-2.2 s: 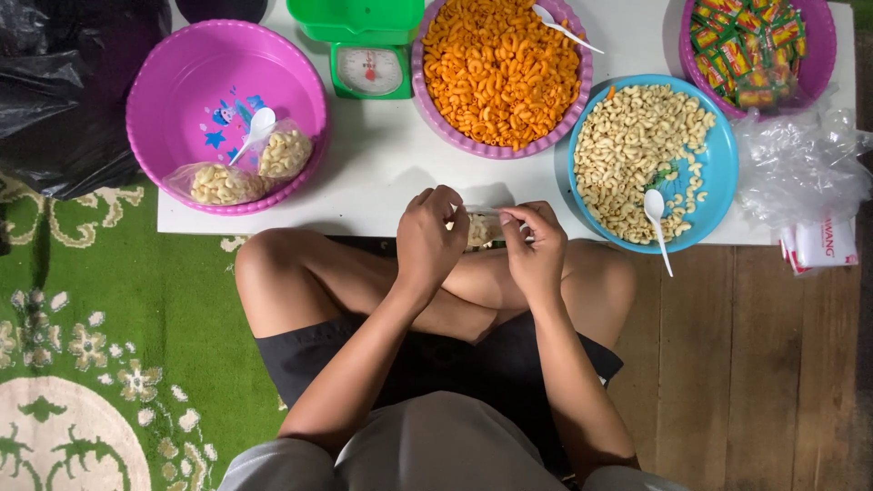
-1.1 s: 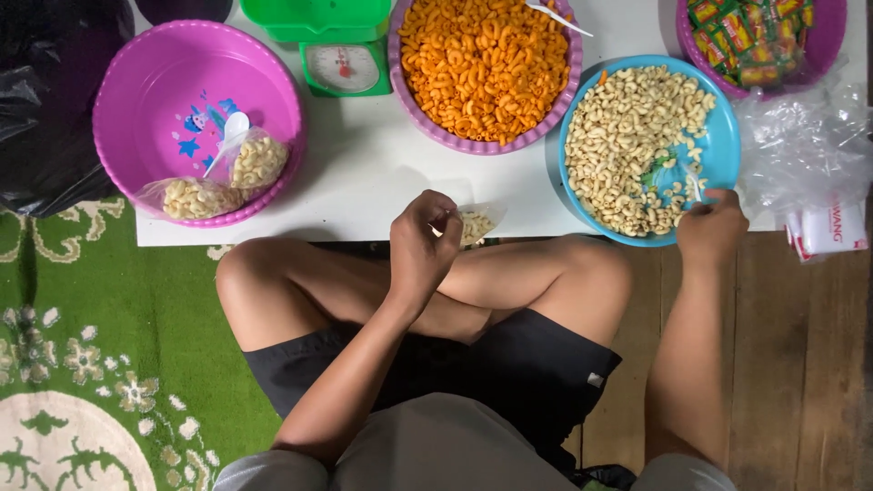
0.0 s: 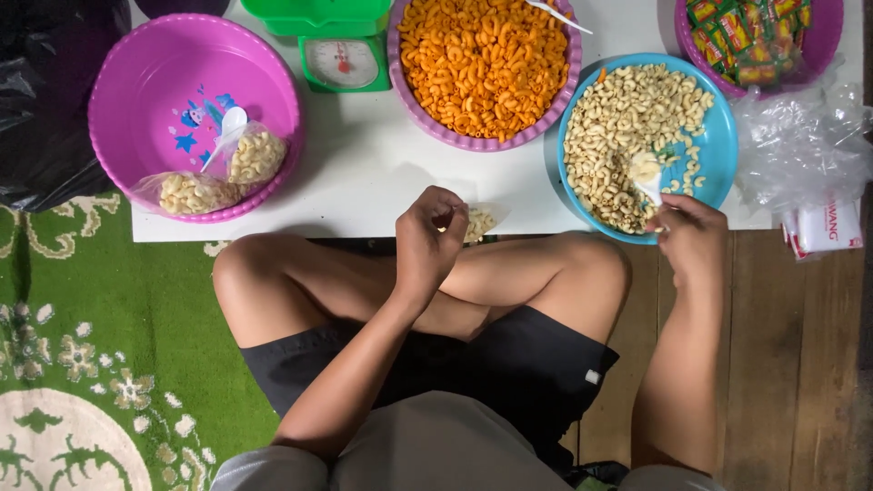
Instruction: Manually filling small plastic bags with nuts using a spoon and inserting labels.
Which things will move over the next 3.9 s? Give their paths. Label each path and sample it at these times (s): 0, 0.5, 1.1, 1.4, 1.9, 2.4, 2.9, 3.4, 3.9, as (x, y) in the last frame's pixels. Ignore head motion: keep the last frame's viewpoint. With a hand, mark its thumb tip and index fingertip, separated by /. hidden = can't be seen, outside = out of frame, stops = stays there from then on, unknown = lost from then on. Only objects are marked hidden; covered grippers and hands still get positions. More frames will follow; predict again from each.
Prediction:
white plastic spoon: (651, 183) (638, 178) (661, 206) (661, 206) (661, 206) (664, 192) (662, 193) (666, 193) (552, 217)
right hand: (661, 209)/(656, 197) (649, 202)/(643, 190) (689, 222)/(693, 235) (585, 226)/(578, 212) (496, 236)/(494, 238) (668, 205)/(677, 204) (678, 221)/(674, 217) (679, 225)/(675, 219) (583, 248)/(577, 235)

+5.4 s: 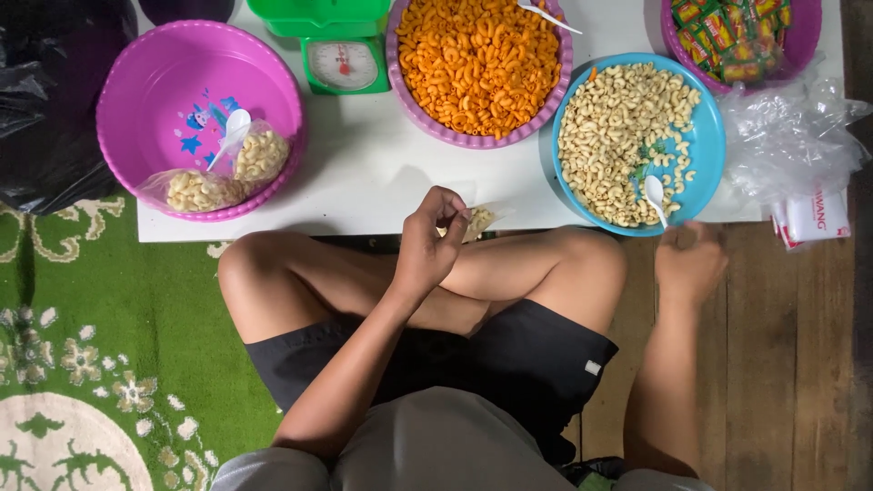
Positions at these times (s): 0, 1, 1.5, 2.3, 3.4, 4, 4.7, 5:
small clear plastic bag of nuts: (476, 221) (466, 275) (467, 296) (471, 295) (467, 291) (464, 283) (454, 232) (453, 230)
left hand: (461, 216)/(464, 217) (453, 283)/(445, 234) (479, 282)/(467, 274) (467, 274)/(462, 278) (468, 273)/(464, 270) (464, 266)/(462, 269) (447, 215)/(451, 211) (450, 216)/(455, 209)
right hand: (675, 230)/(681, 226) (489, 266)/(485, 264) (486, 278)/(479, 276) (479, 281)/(478, 266) (479, 275)/(475, 276) (477, 270)/(477, 263) (470, 217)/(466, 211) (464, 216)/(464, 212)

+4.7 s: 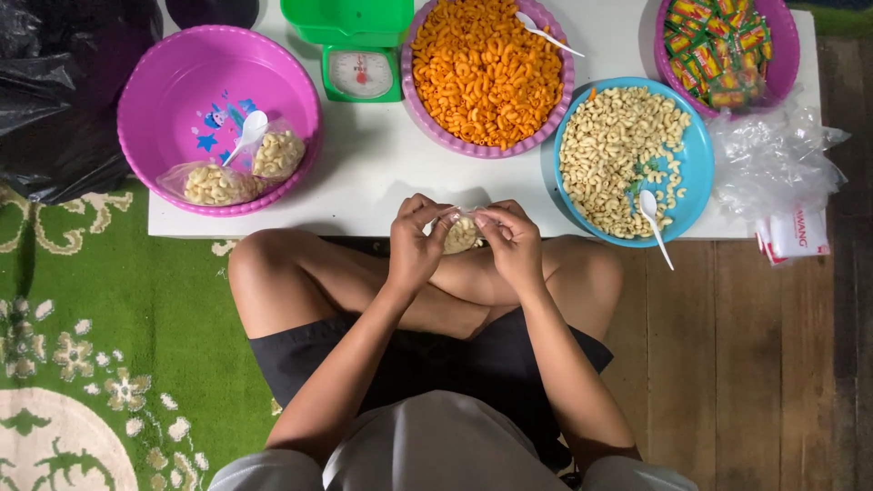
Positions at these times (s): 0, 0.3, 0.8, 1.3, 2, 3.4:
small clear plastic bag of nuts: (461, 232) (460, 231) (462, 226) (466, 226) (467, 225) (473, 194)
white plastic spoon: (653, 221) (653, 221) (653, 221) (653, 221) (653, 221) (638, 189)
left hand: (456, 215)/(459, 211) (458, 216)/(463, 210) (447, 209)/(452, 206) (454, 215)/(460, 206) (447, 222)/(449, 205) (462, 177)/(463, 178)
right hand: (477, 219)/(473, 213) (470, 218)/(471, 214) (482, 221)/(471, 211) (485, 214)/(480, 213) (484, 211)/(479, 206) (644, 211)/(643, 201)

